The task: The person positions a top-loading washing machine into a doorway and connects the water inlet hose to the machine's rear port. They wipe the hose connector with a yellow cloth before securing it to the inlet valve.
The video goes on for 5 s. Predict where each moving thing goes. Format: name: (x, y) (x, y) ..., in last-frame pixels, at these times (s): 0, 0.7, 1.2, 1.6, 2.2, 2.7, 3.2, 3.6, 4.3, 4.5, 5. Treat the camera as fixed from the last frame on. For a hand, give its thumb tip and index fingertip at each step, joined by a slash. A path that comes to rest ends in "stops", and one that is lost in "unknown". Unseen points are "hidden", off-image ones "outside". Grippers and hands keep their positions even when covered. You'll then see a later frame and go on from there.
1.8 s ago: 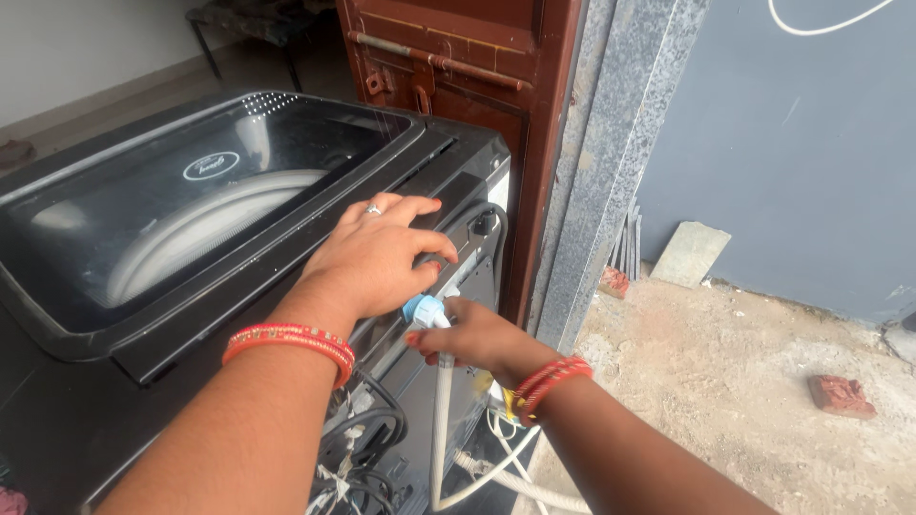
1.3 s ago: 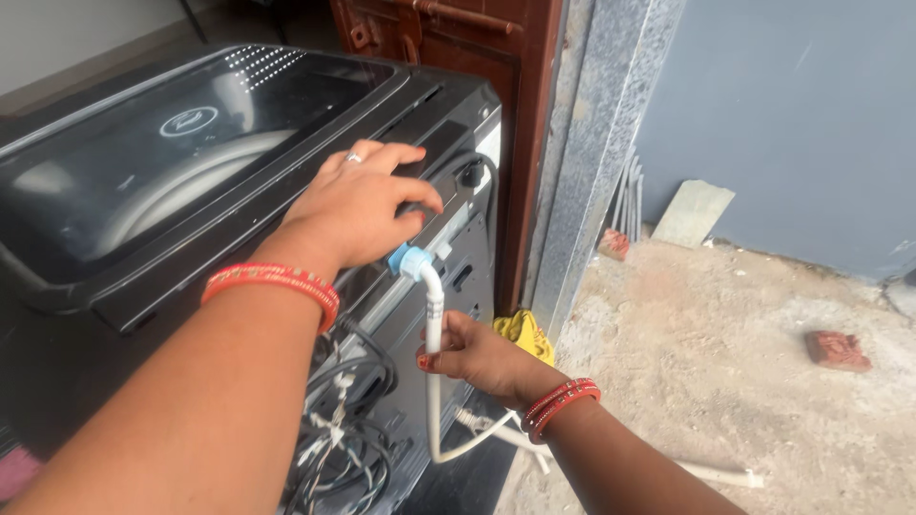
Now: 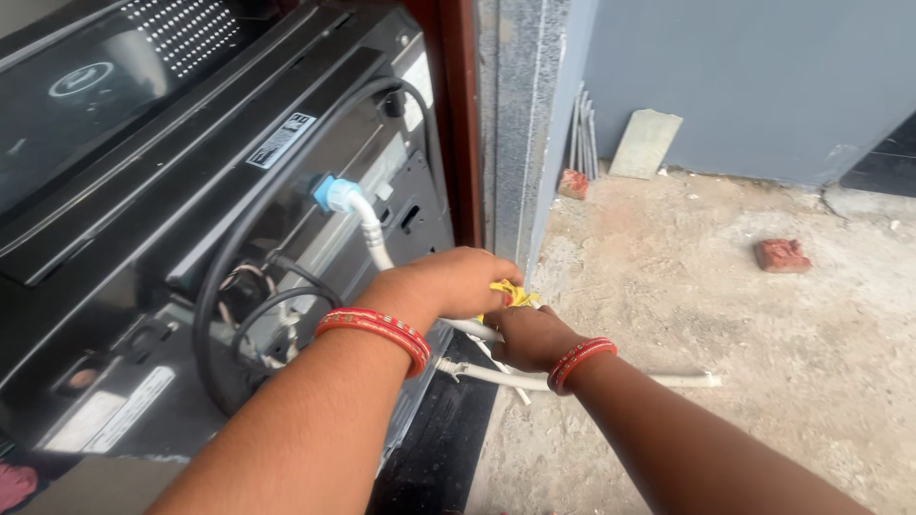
white inlet hose with blue connector: (479, 330) (586, 299) (599, 286) (608, 292) (686, 274) (759, 289) (822, 300) (828, 294) (880, 276) (895, 272) outside
left hand: (506, 304)/(516, 286) (590, 280)/(581, 269) (592, 282)/(580, 297) (646, 244)/(621, 259) (762, 213)/(750, 230) (875, 166)/(828, 227) outside outside (853, 34)/outside (878, 48)/outside outside
right hand: (497, 355)/(492, 337) (608, 310)/(603, 292) (654, 277)/(671, 264) (684, 222)/(666, 228) (811, 214)/(782, 235) (871, 162)/(844, 175) outside/(904, 181) outside (840, 58)/(828, 81) (878, 99)/(854, 108) (911, 143)/(894, 148)

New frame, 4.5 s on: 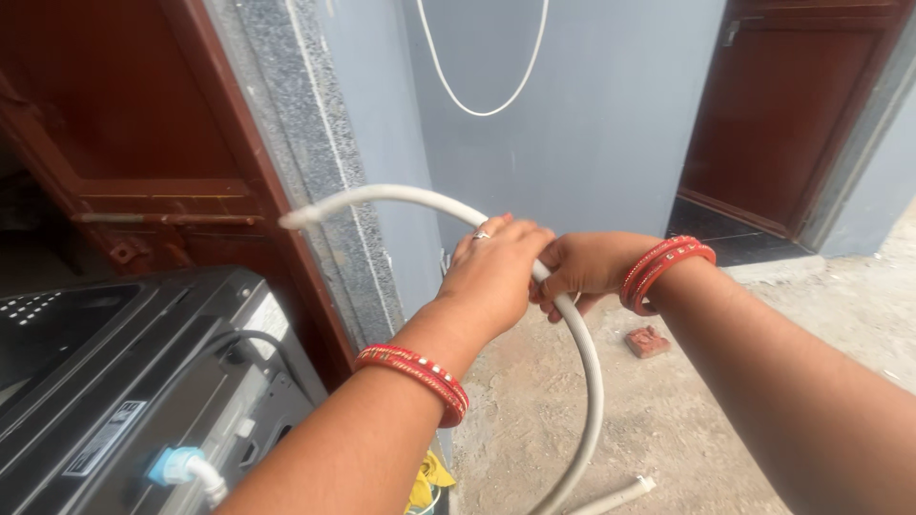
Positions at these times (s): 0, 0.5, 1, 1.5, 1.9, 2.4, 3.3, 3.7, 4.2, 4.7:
white inlet hose with blue connector: (594, 401) (606, 397) (496, 386) (450, 373) (398, 369) (376, 361) (387, 349) (376, 347) (382, 333) (308, 355)
left hand: (523, 271)/(543, 234) (519, 261)/(495, 247) (381, 277)/(360, 276) (233, 322)/(228, 329) (248, 339)/(244, 355) (218, 405)/(224, 397) (215, 357)/(224, 357) (205, 335)/(213, 338) (88, 380)/(114, 379) outside/(17, 453)
right hand: (541, 294)/(537, 296) (570, 313)/(569, 314) (395, 290)/(405, 277) (372, 300)/(383, 292) (278, 344)/(289, 326) (288, 360)/(301, 350) (303, 338)/(307, 331) (287, 336)/(286, 329) (228, 347)/(200, 341) (58, 421)/(3, 416)

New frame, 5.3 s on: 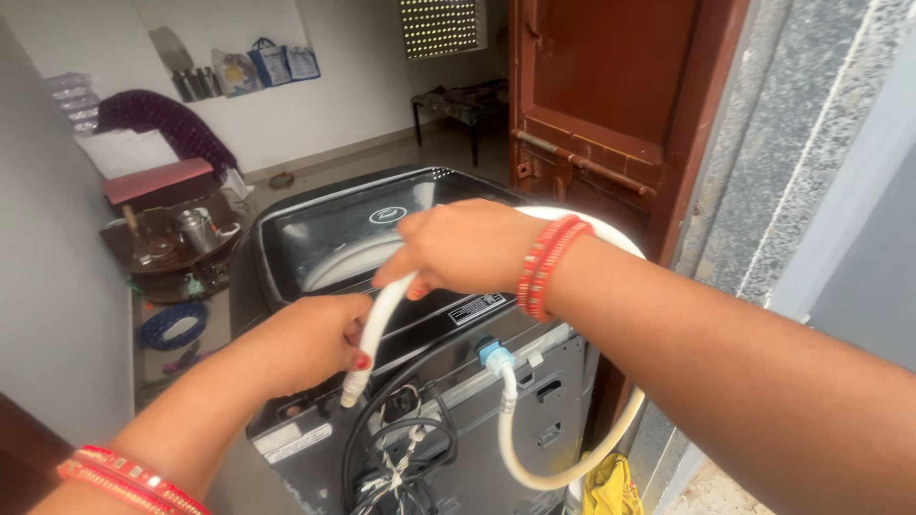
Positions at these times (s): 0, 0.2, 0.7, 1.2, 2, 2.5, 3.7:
white inlet hose with blue connector: (634, 253) (616, 249) (591, 260) (573, 264) (558, 269) (596, 349) (626, 273)
left hand: (368, 360)/(369, 335) (335, 370)/(337, 341) (325, 393)/(323, 362) (324, 394)/(320, 362) (353, 358)/(337, 348) (442, 281)/(421, 239) (726, 483)/(731, 436)
right hand: (417, 296)/(382, 286) (374, 301)/(343, 298) (341, 324)/(319, 325) (327, 319)/(310, 319) (376, 320)/(350, 280) (499, 281)/(482, 234) (792, 511)/(792, 480)

